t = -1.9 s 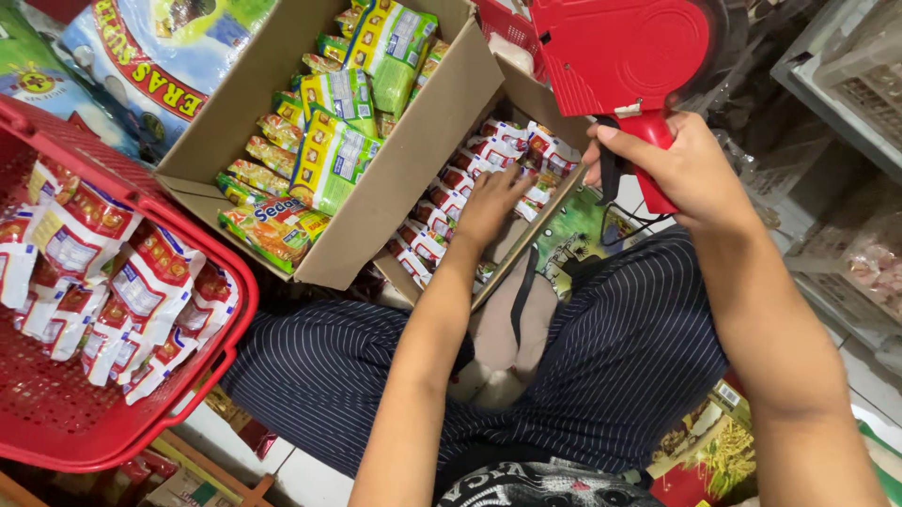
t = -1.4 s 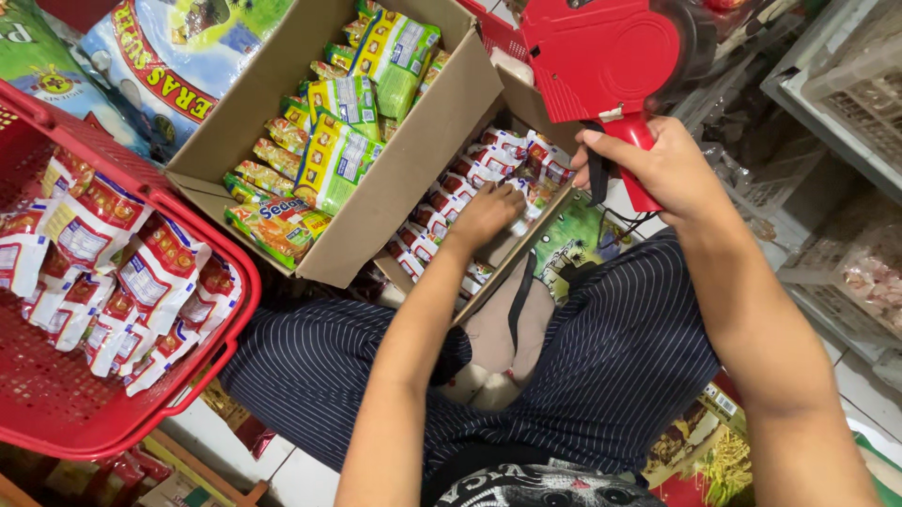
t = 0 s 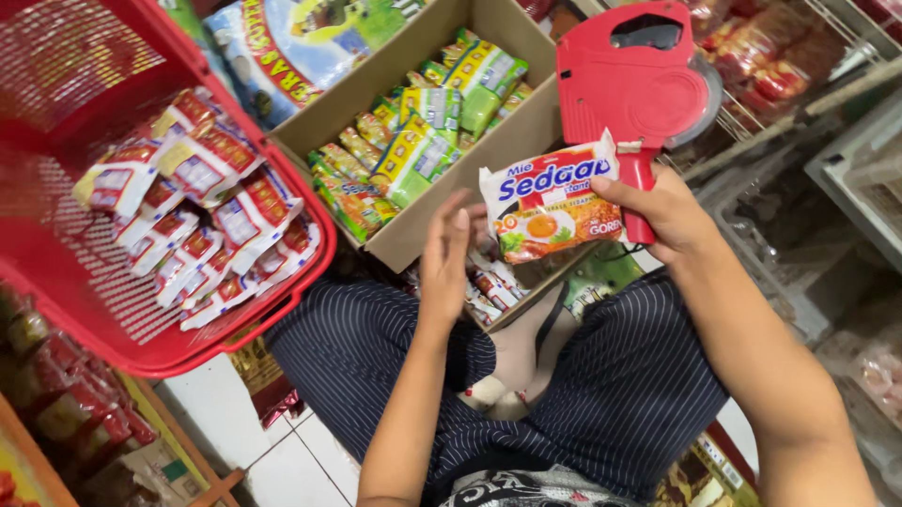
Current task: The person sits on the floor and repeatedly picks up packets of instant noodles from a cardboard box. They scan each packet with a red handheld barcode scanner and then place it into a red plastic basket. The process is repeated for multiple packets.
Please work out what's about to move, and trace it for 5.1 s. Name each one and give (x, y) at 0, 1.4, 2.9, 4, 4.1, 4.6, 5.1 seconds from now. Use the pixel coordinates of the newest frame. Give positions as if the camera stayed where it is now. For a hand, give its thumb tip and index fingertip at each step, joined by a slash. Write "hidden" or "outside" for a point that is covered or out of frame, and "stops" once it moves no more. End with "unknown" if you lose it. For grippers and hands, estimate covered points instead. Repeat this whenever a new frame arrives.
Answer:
red handheld price labeler gun: (631, 87) (410, 212) (684, 82) (691, 74) (693, 71) (607, 113) (510, 195)
white and red Sedaap noodle packet: (552, 200) (195, 233) (197, 243) stops
white and red Sedaap noodle packet: hidden hidden (573, 213) (581, 171) (564, 175) (469, 174) (424, 162)
left hand: (467, 219)/(466, 191) (232, 294)/(188, 296) (557, 236)/(559, 194) (576, 200)/(546, 167) (556, 191)/(527, 172) (437, 196)/(435, 183) (415, 193)/(409, 187)
right hand: (597, 185)/(587, 154) (443, 280)/(424, 246) (657, 148)/(647, 144) (663, 145)/(655, 142) (664, 145)/(656, 142) (594, 198)/(591, 186) (526, 260)/(521, 235)

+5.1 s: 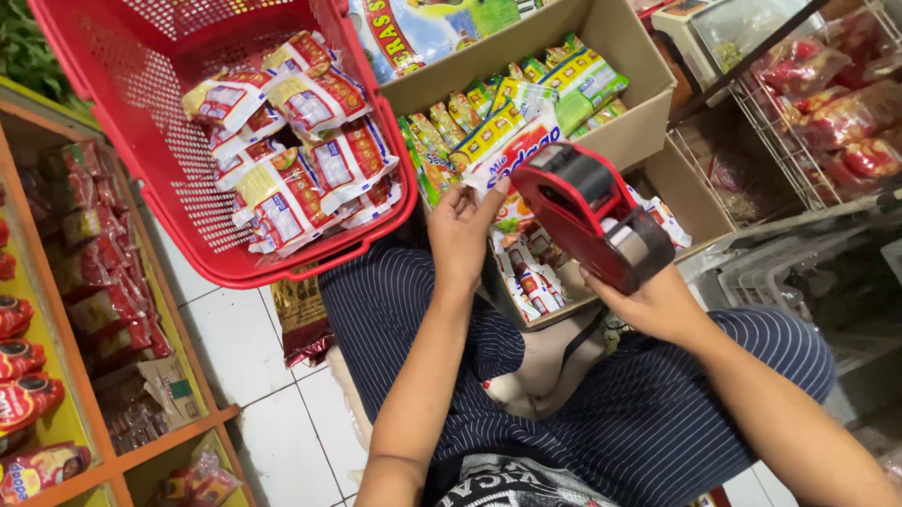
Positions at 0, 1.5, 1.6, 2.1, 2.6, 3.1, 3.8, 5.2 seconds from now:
red handheld price labeler gun: (589, 214) (756, 144) (778, 156) (788, 164) (787, 160) (778, 154) (785, 148) (718, 183)
white and red Sedaap noodle packet: (514, 162) (342, 90) stops
white and red Sedaap noodle packet: hidden hidden hidden (562, 293) (562, 283) (572, 293) (637, 214) (555, 185)
left hand: (498, 189)/(492, 182) (588, 260)/(594, 226) (592, 272)/(611, 245) (558, 277)/(560, 282) (557, 266)/(555, 264) (563, 304)/(576, 283) (578, 247)/(590, 222) (537, 224)/(525, 196)
right hand: (588, 280)/(589, 255) (705, 187)/(710, 173) (732, 191)/(741, 174) (750, 201)/(745, 193) (748, 198)/(740, 192) (740, 204)/(731, 199) (745, 210)/(727, 212) (668, 260)/(670, 242)

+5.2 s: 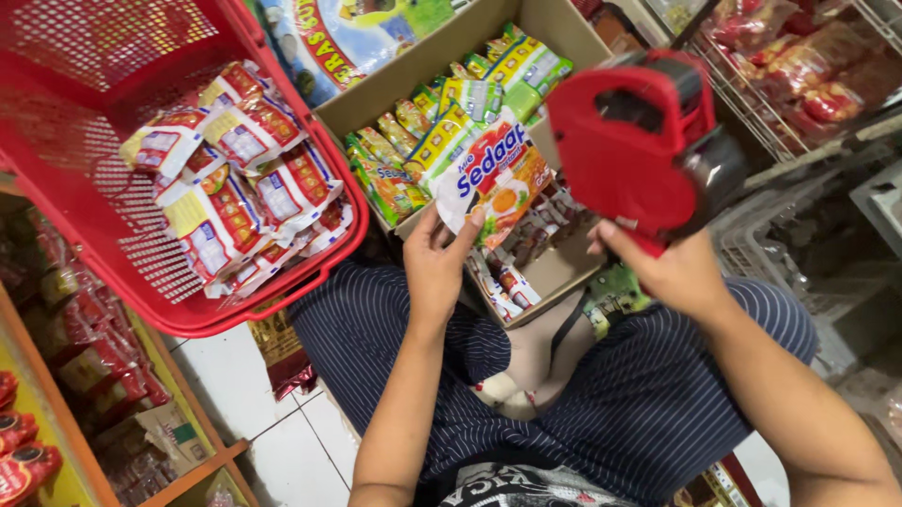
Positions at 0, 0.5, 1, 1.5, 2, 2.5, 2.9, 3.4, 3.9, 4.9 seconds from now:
red handheld price labeler gun: (637, 148) (549, 215) (525, 164) (655, 110) (721, 112) (731, 96) (660, 101) (692, 78) (651, 131) (547, 152)
white and red Sedaap noodle packet: (489, 176) (412, 177) (209, 185) (210, 177) (210, 177) (210, 177) (210, 177) (210, 177) (210, 177) hidden
white and red Sedaap noodle packet: hidden hidden hidden hidden (537, 276) (564, 213) (614, 228) (585, 205) (508, 157) (234, 155)
left hand: (477, 218)/(463, 192) (406, 223)/(384, 199) (239, 226)/(204, 178) (514, 255)/(525, 226) (533, 261)/(536, 263) (532, 237)/(564, 203) (554, 253)/(588, 228) (553, 217)/(552, 198) (496, 188)/(490, 170) (244, 222)/(219, 164)
right hand: (605, 231)/(605, 213) (565, 284)/(555, 242) (529, 245)/(521, 209) (617, 172)/(615, 155) (680, 159)/(674, 154) (691, 162)/(677, 163) (655, 185)/(630, 181) (653, 163)/(643, 162) (617, 221)/(618, 199) (546, 233)/(541, 189)

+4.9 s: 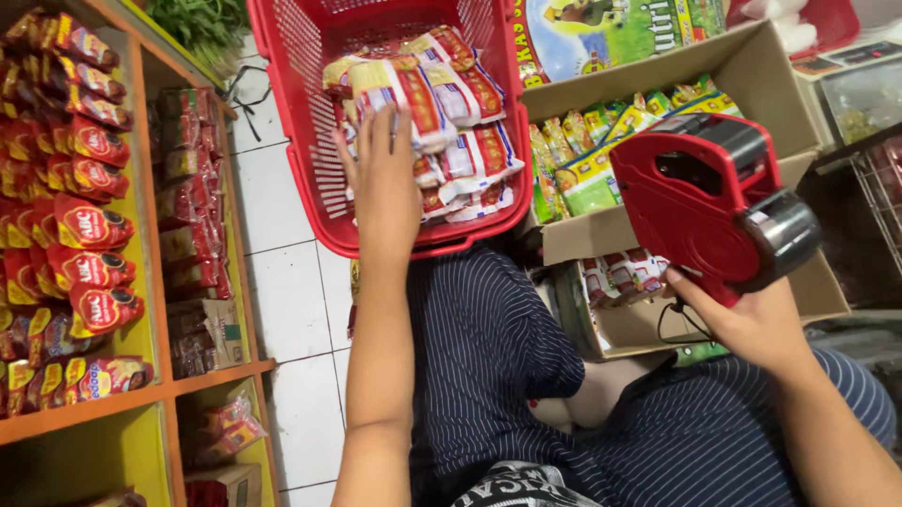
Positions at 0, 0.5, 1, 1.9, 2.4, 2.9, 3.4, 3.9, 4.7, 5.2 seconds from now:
red handheld price labeler gun: (708, 204) (876, 194) outside outside (901, 191) (843, 169) (800, 208) (701, 244) (729, 171) (867, 202)
white and red Sedaap noodle packet: (399, 101) (364, 90) stops
white and red Sedaap noodle packet: hidden hidden (744, 288) (696, 281) (757, 262) (688, 246) (628, 189) (608, 165) (436, 52) (430, 43)
left hand: (396, 162)/(402, 103) (629, 257)/(650, 226) (720, 278)/(756, 273) (695, 282)/(720, 279) (728, 290)/(756, 254) (642, 252)/(646, 236) (607, 215)/(596, 197) (588, 198)/(564, 171) (502, 138)/(479, 79) (654, 279)/(665, 249)
right hand: (671, 279)/(684, 236) (798, 252)/(808, 231) outside outside (842, 275)/(816, 262) (751, 267)/(755, 238) (733, 288)/(745, 265) (680, 316)/(686, 281) (690, 262)/(699, 227) (800, 270)/(800, 262)

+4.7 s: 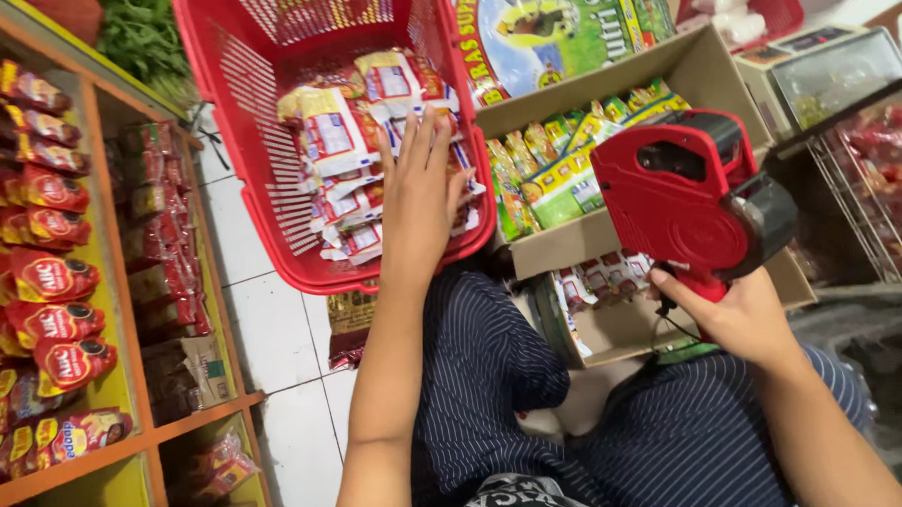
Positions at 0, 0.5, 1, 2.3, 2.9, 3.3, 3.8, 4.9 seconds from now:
red handheld price labeler gun: (688, 194) (819, 217) (860, 227) (825, 198) (808, 205) (735, 228) (659, 256) (736, 207)
white and red Sedaap noodle packet: hidden hidden (629, 260) (683, 258) (584, 215) (583, 209) (521, 162) (386, 47)
left hand: (471, 173)/(445, 120) (630, 298)/(637, 268) (635, 285)/(650, 266) (624, 292)/(600, 255) (565, 250)/(554, 223) (568, 242)/(556, 232) (499, 220)/(476, 192) (577, 264)/(564, 216)
right hand: (660, 283)/(665, 248) (764, 284)/(764, 276) (806, 292)/(799, 283) (742, 275)/(742, 244) (743, 283)/(730, 272) (683, 317)/(683, 290) (654, 332)/(658, 299) (705, 291)/(706, 271)

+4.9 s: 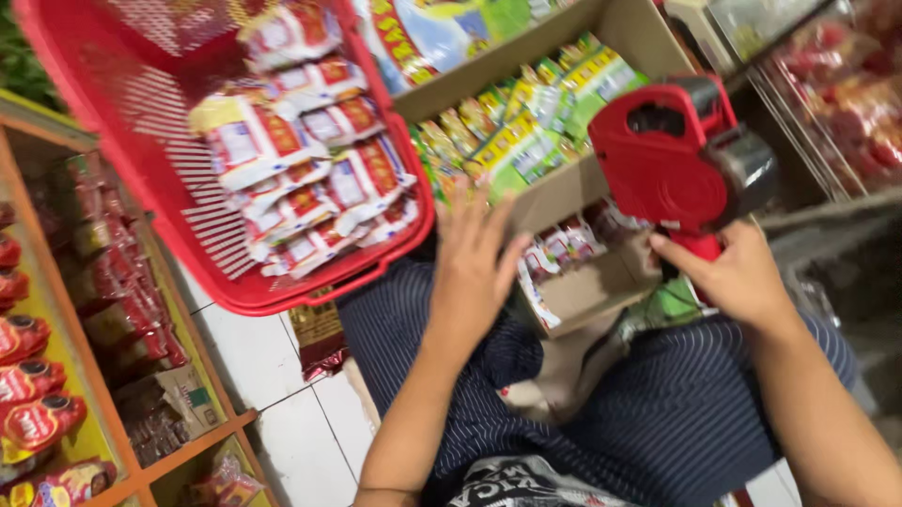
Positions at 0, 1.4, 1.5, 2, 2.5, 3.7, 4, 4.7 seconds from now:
red handheld price labeler gun: (679, 155) (794, 146) (772, 141) (750, 132) (738, 134) (680, 166) (692, 150) (791, 164)
white and red Sedaap noodle packet: hidden (615, 239) (621, 234) (625, 230) (565, 188) (264, 73) (237, 81) (237, 81)
left hand: (526, 241)/(505, 194) (580, 282)/(609, 265) (585, 274)/(597, 264) (577, 289)/(544, 224) (532, 215)/(529, 200) (275, 166)/(209, 116) (331, 122)/(285, 73) (570, 255)/(585, 240)
right hand: (659, 246)/(659, 225) (750, 219)/(743, 214) (738, 218)/(721, 216) (695, 228)/(681, 203) (685, 227)/(672, 224) (656, 248)/(655, 227) (667, 232)/(669, 212) (745, 218)/(741, 207)

